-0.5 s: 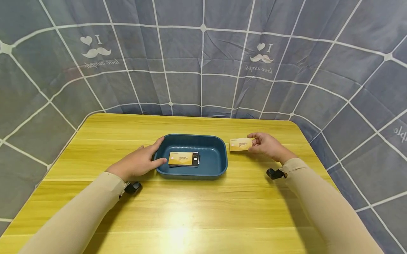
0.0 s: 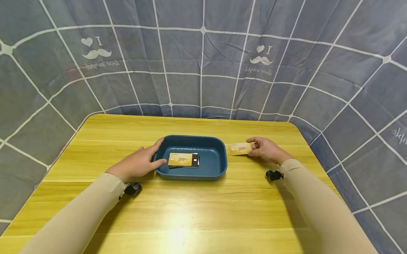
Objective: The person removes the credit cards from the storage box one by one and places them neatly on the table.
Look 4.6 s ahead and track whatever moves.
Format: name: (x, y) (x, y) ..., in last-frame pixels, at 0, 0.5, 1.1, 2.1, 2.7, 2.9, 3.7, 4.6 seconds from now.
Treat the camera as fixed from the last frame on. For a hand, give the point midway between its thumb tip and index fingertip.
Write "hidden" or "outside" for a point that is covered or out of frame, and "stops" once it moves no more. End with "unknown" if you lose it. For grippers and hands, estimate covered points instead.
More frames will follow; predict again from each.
right hand: (246, 148) (244, 146) (244, 147) (244, 149) (242, 147) (242, 147) (227, 122) (182, 157)

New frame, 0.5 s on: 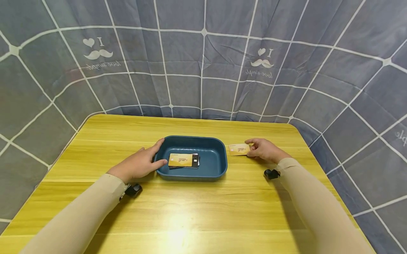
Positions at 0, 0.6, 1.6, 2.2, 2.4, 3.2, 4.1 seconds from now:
right hand: (244, 148) (244, 150) (243, 152) (242, 150) (242, 150) (226, 125) (181, 158)

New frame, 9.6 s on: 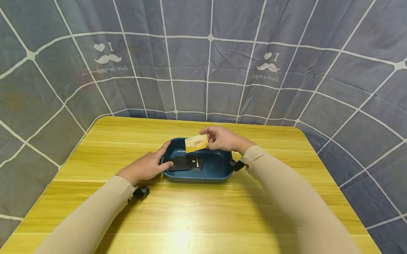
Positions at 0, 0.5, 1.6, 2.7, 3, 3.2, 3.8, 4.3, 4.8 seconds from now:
yellow credit card: (196, 143) (223, 135) (266, 155) (264, 154) stops
right hand: (201, 141) (229, 134) (271, 154) (269, 155) (269, 155) (269, 155) (268, 156) stops

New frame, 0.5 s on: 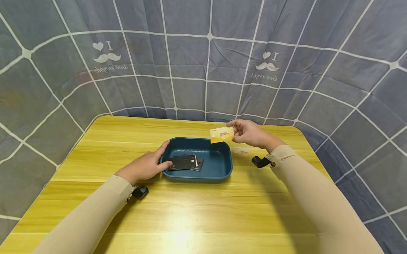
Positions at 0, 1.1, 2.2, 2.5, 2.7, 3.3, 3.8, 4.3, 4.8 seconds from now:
yellow credit card: (222, 134) (265, 154) (263, 153) stops
right hand: (227, 133) (270, 153) (268, 154) stops

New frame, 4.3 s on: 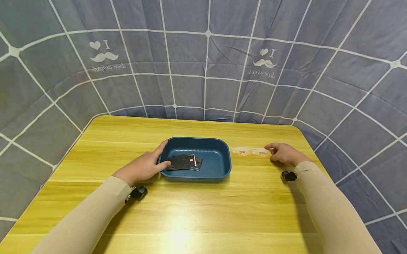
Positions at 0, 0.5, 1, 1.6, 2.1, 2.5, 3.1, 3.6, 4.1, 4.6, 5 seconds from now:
black credit card: (182, 162) (182, 162) (182, 162) (182, 162) (182, 162) (182, 162) (182, 162) (178, 160) (177, 159) (180, 157) (178, 155)
right hand: (266, 154) (267, 152) (267, 152) (266, 143) (239, 123) (206, 127) (181, 143) (178, 160) (178, 161) (184, 156) (182, 153)

